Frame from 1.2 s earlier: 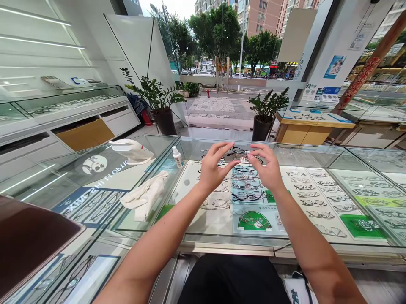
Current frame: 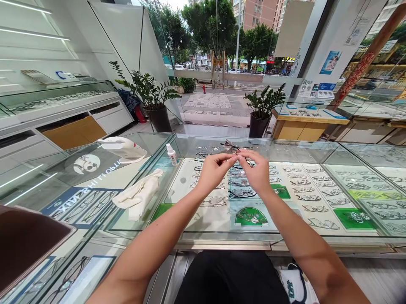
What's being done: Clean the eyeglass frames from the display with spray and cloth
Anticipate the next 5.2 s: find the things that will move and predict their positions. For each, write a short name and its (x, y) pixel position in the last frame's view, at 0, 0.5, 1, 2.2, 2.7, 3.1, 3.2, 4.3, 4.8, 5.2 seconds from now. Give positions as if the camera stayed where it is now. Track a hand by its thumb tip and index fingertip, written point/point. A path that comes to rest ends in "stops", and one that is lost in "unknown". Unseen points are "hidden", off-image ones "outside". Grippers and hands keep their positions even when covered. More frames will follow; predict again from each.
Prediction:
thin black-framed eyeglasses: (233, 150) (215, 144) (214, 143) (247, 170) (254, 186) (249, 182) stops
left hand: (240, 159)/(239, 161) (213, 143)/(212, 149) (213, 145)/(211, 150) (237, 167)/(235, 169) (251, 194)/(248, 196) (232, 192)/(228, 190) (214, 197)/(212, 193) (207, 180)/(206, 178) (209, 157)/(208, 157) (211, 167)/(210, 165)
right hand: (239, 156)/(236, 156) (246, 186)/(246, 185) (250, 188)/(249, 192) (266, 149)/(277, 157) (270, 148)/(280, 156) (267, 150)/(278, 158) (266, 150)/(277, 158) (262, 152)/(274, 159) stops

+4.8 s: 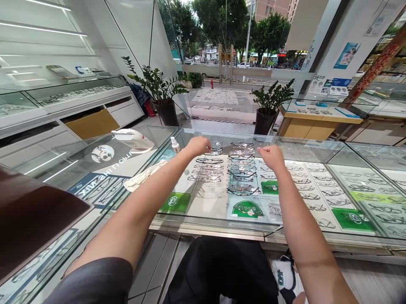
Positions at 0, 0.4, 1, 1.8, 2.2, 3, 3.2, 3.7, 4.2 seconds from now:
left hand: (210, 151)/(209, 151) (211, 161)/(210, 159) (208, 161)/(207, 160) (203, 176)/(205, 171) (204, 174)/(204, 170) (241, 187)/(237, 185) (246, 189)/(246, 189) (241, 180)/(241, 181) (241, 172)/(242, 174)

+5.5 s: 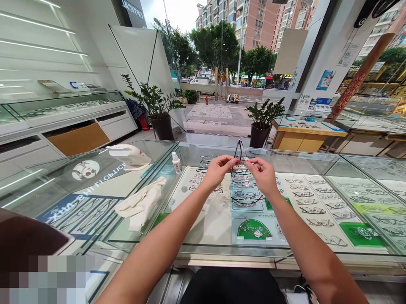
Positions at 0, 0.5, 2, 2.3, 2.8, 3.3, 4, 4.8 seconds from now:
thin black-framed eyeglasses: (240, 160) (242, 161) (236, 159) (249, 158) (255, 164) (259, 161) (243, 166) (240, 167)
small white spray bottle: (176, 163) (176, 163) (176, 163) (176, 163) (176, 158) (175, 154) (215, 161) (223, 170)
left hand: (238, 160)/(238, 162) (236, 160)/(235, 163) (231, 155)/(231, 157) (242, 165)/(239, 166) (194, 146)/(182, 138) (187, 152)/(182, 152) (208, 142)/(217, 167) (231, 158)/(223, 173)
right hand: (247, 163)/(246, 165) (257, 160)/(259, 148) (243, 168)/(243, 169) (236, 173)/(235, 164) (248, 166)/(243, 163) (255, 161)/(250, 161) (244, 167)/(241, 173) (237, 174)/(233, 181)

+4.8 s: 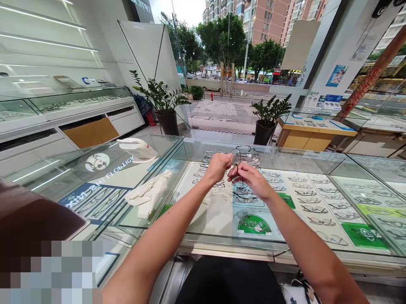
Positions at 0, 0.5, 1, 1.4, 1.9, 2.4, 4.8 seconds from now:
thin black-framed eyeglasses: (241, 162) (248, 157) (248, 155) (253, 155) stops
small white spray bottle: (225, 165) (232, 167) (234, 169) (197, 142) (187, 149) (188, 149) (191, 151)
cream cleaning cloth: (148, 194) (148, 194) (148, 194) (148, 194) (148, 194) (148, 194) (229, 162)
left hand: (233, 154)/(225, 168) (244, 165)/(230, 174) (246, 167)/(234, 176) (201, 142)/(202, 145) (191, 152)/(190, 152) (194, 155)/(189, 151) (227, 146)/(230, 149)
right hand: (238, 169)/(234, 176) (249, 159)/(245, 164) (249, 160)/(245, 164) (254, 157)/(251, 162) stops

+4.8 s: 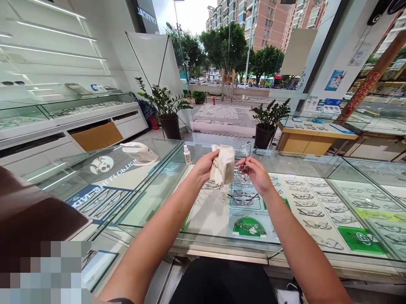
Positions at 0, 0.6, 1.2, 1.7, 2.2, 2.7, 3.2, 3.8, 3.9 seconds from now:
thin black-framed eyeglasses: (244, 160) (235, 163) (235, 161) (231, 164) (231, 162) (232, 161) (229, 164) (231, 160) (231, 161)
left hand: (222, 150)/(224, 153) (226, 153)/(229, 157) (235, 163)/(232, 161) (229, 160)/(229, 166) (235, 166)/(233, 166) (232, 164)/(234, 165) (232, 168)/(230, 163) (234, 165)/(232, 164) (235, 166)/(235, 163)
right hand: (245, 161)/(243, 166) (236, 167)/(232, 172) (232, 172)/(229, 174) (232, 174)/(231, 182) (232, 173)/(230, 180) (234, 172)/(231, 177) (230, 177)/(227, 182) (231, 175)/(228, 178) (232, 174)/(229, 176)

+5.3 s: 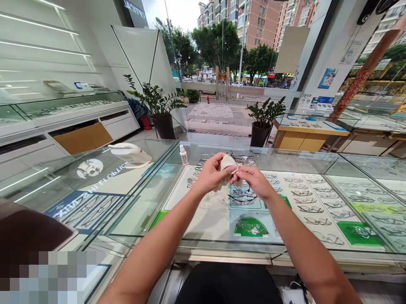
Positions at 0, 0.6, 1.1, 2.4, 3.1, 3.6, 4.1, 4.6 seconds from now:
thin black-framed eyeglasses: (233, 165) (234, 163) (239, 161) (243, 157) stops
cream cleaning cloth: (228, 168) (227, 169) (228, 173) (234, 179) (233, 175) (234, 174) (233, 175) (230, 172)
left hand: (239, 169)/(231, 165) (238, 167)/(231, 166) (228, 155)/(229, 163) (241, 166)/(243, 173) (243, 173)/(242, 168) (242, 167)/(241, 169) (240, 166)/(238, 175) (236, 163)/(237, 174)
right hand: (236, 172)/(233, 183) (235, 173)/(232, 183) (242, 166)/(238, 172) (241, 165)/(233, 165) (243, 164)/(241, 163) (244, 162)/(241, 161) (245, 162)/(243, 161) (241, 165)/(240, 165)

